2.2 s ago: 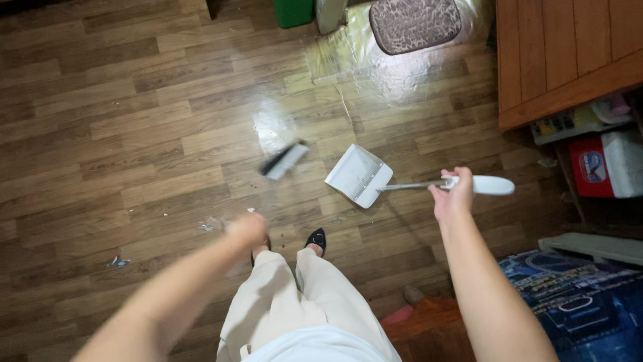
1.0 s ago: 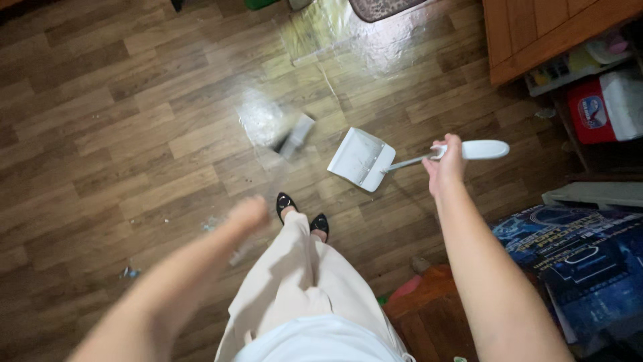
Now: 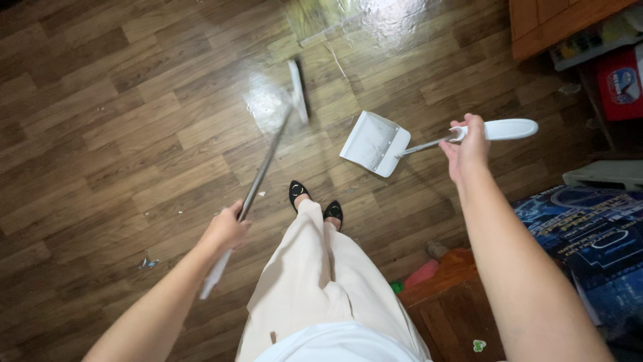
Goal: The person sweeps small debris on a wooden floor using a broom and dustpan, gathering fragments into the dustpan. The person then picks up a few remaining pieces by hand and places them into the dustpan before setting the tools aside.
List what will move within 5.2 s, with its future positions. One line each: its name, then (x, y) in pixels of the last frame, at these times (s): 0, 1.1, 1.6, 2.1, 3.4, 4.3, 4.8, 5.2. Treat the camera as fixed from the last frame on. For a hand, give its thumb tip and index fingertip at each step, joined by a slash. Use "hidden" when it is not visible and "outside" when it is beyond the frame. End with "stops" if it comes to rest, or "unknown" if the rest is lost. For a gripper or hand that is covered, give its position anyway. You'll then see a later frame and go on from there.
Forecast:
white broom with metal handle: (265, 163) (286, 138) (290, 132) (285, 139) (251, 161) (230, 82) (305, 144) (347, 139)
white long-handled dustpan: (380, 146) (373, 148) (371, 148) (365, 156) (350, 149) (355, 142) (367, 142) (396, 139)
left hand: (248, 225)/(242, 207) (250, 199)/(246, 187) (249, 181)/(257, 164) (243, 190)/(250, 172) (195, 205)/(197, 191) (199, 88)/(199, 88) (285, 150)/(284, 150) (323, 147)/(321, 146)
right hand: (470, 116)/(463, 124) (458, 125)/(453, 131) (459, 135)/(456, 140) (464, 145)/(458, 152) (458, 142)/(452, 148) (433, 117)/(427, 125) (419, 106)/(412, 116) (490, 115)/(479, 124)

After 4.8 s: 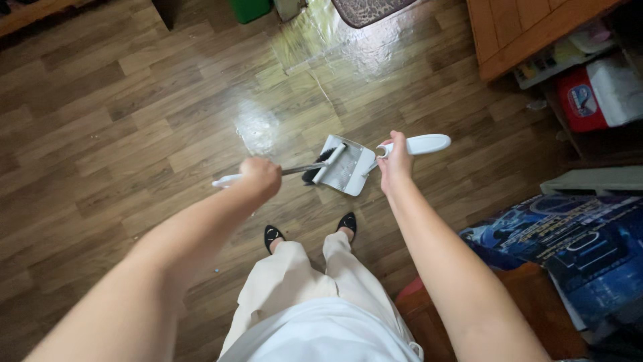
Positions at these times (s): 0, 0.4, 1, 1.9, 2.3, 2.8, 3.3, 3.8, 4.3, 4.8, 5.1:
white broom with metal handle: (291, 171) (325, 166) (387, 168) (315, 160) (273, 147) (224, 158) (273, 165) (271, 189) (282, 175) (268, 175) (267, 200)
white long-handled dustpan: (350, 167) (366, 163) (424, 171) (370, 156) (371, 154) (369, 154) (367, 156) (369, 156) (371, 156) (365, 157) (358, 158)
left hand: (272, 178)/(271, 178) (308, 174)/(306, 173) (375, 178)/(371, 176) (298, 166)/(294, 166) (269, 165)/(265, 162) (212, 177)/(210, 177) (262, 210)/(257, 208) (267, 238)/(268, 225) (267, 216)/(268, 218) (268, 225)/(261, 220) (266, 238)/(260, 240)
right hand: (395, 132)/(390, 141) (462, 139)/(453, 147) (572, 159)/(559, 167) (463, 117)/(453, 129) (453, 114)/(444, 127) (451, 117)/(442, 128) (443, 120)/(435, 130) (444, 122)/(435, 131) (441, 124)/(433, 132) (445, 124)/(438, 134) (447, 114)/(439, 125)

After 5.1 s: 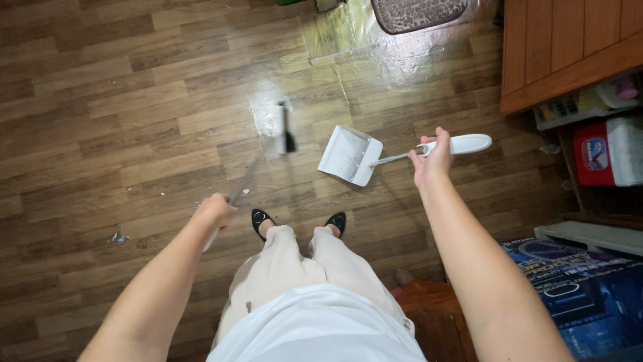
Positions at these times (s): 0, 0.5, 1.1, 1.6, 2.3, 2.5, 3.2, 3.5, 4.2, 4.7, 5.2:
white broom with metal handle: (251, 174) (238, 135) (251, 135) (271, 131) stops
small thin debris scrap: hidden hidden hidden hidden hidden hidden (319, 144) (321, 144) (324, 157) (291, 139) (302, 139)
left hand: (237, 209)/(232, 209) (231, 179)/(228, 167) (210, 184)/(212, 180) (265, 164)/(264, 154) (317, 142)/(315, 137) (317, 141)/(317, 140) (316, 144)/(317, 144) (317, 141)/(317, 140) (321, 158)/(322, 158) (292, 138)/(291, 140) (296, 137)/(298, 138)
right hand: (441, 128)/(432, 137) (409, 183)/(425, 185) (323, 201)/(331, 190) (328, 175)/(331, 163) (327, 163)/(330, 146) (328, 162)/(330, 147) (330, 159)/(330, 146) (334, 156)/(328, 139) (333, 153)/(327, 137) (317, 159)/(320, 139) (309, 141)/(306, 138)

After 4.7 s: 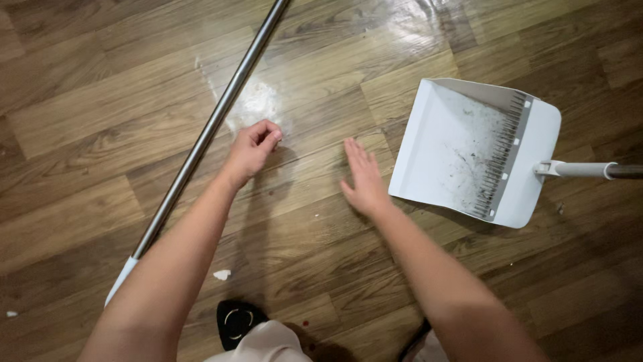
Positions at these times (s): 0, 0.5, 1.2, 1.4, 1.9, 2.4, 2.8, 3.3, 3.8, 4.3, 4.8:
white broom with metal handle: (218, 116) (218, 116) (218, 116) (218, 116) (218, 116) (218, 116) (194, 142) (187, 188) outside outside outside
white long-handled dustpan: (478, 152) (478, 152) (478, 152) (478, 152) (478, 152) (478, 152) (478, 152) (478, 152) (478, 152) (478, 152) (460, 282)
small thin debris scrap: (280, 138) (304, 136) (419, 133) (446, 141) (447, 160) (416, 149) (416, 149) (416, 149) hidden hidden hidden
left hand: (281, 135)/(280, 140) (292, 131)/(295, 132) (346, 142)/(348, 115) (355, 148)/(360, 116) (364, 161)/(370, 128) (344, 160)/(345, 131) (173, 193)/(154, 163) (171, 242)/(166, 221) outside outside outside
right hand: (339, 181)/(345, 135) (322, 139)/(315, 133) (420, 140)/(425, 142) (452, 155)/(457, 151) (448, 165)/(449, 156) (431, 164)/(445, 156) (363, 178)/(354, 126) (239, 205)/(270, 175) (322, 321)/(355, 283) unknown

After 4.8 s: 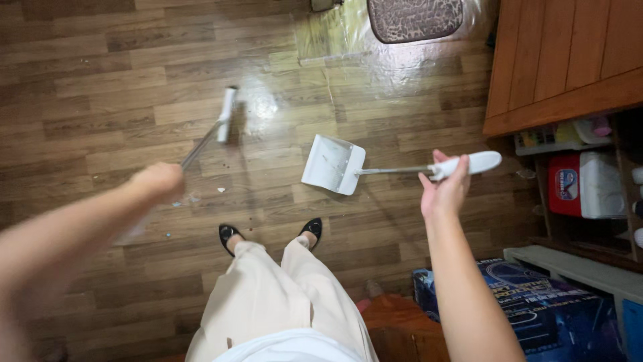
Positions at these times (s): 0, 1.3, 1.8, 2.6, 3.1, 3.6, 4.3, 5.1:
white broom with metal handle: (195, 153) (261, 50) outside outside outside outside outside outside
white long-handled dustpan: (338, 166) (350, 104) (336, 14) outside outside outside outside outside
left hand: (176, 187)/(175, 184) (246, 99)/(243, 109) (250, 4)/(248, 8) outside outside outside outside outside
right hand: (467, 159)/(454, 153) (501, 16)/(469, 35) outside outside outside outside outside outside

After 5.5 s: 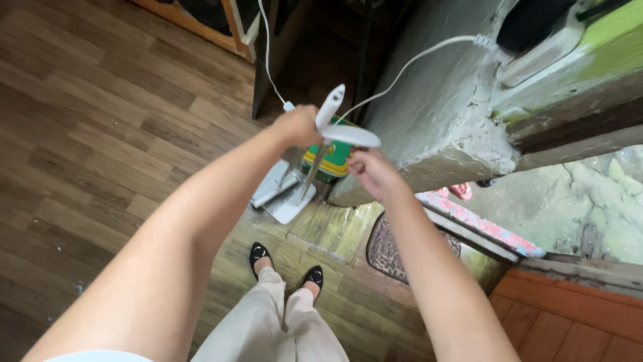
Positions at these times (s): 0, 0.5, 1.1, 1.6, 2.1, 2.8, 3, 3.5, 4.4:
white broom with metal handle: (299, 156) (278, 133) (323, 45) (332, 20) outside (300, 43) (302, 51) (252, 95) (252, 95)
white long-handled dustpan: (286, 193) (276, 174) (289, 148) (295, 130) (293, 122) (292, 119) (293, 121) (271, 123) (271, 123)
white power cord with inline switch: (374, 98) (361, 62) outside outside (343, 7) (345, 2) (347, 8) (314, 120) (314, 120)
left hand: (325, 145)/(320, 128) (301, 123)/(299, 109) (325, 76)/(321, 53) (341, 51)/(332, 27) (326, 3)/outside (324, 4)/outside (325, 7)/outside (236, 189)/(208, 146) outside
right hand: (352, 158)/(353, 148) (360, 66)/(366, 52) outside (354, 17)/outside (346, 38)/(347, 15) (343, 61)/(356, 31) (341, 77)/(356, 49) (312, 160)/(326, 124) (233, 244)/(213, 199)

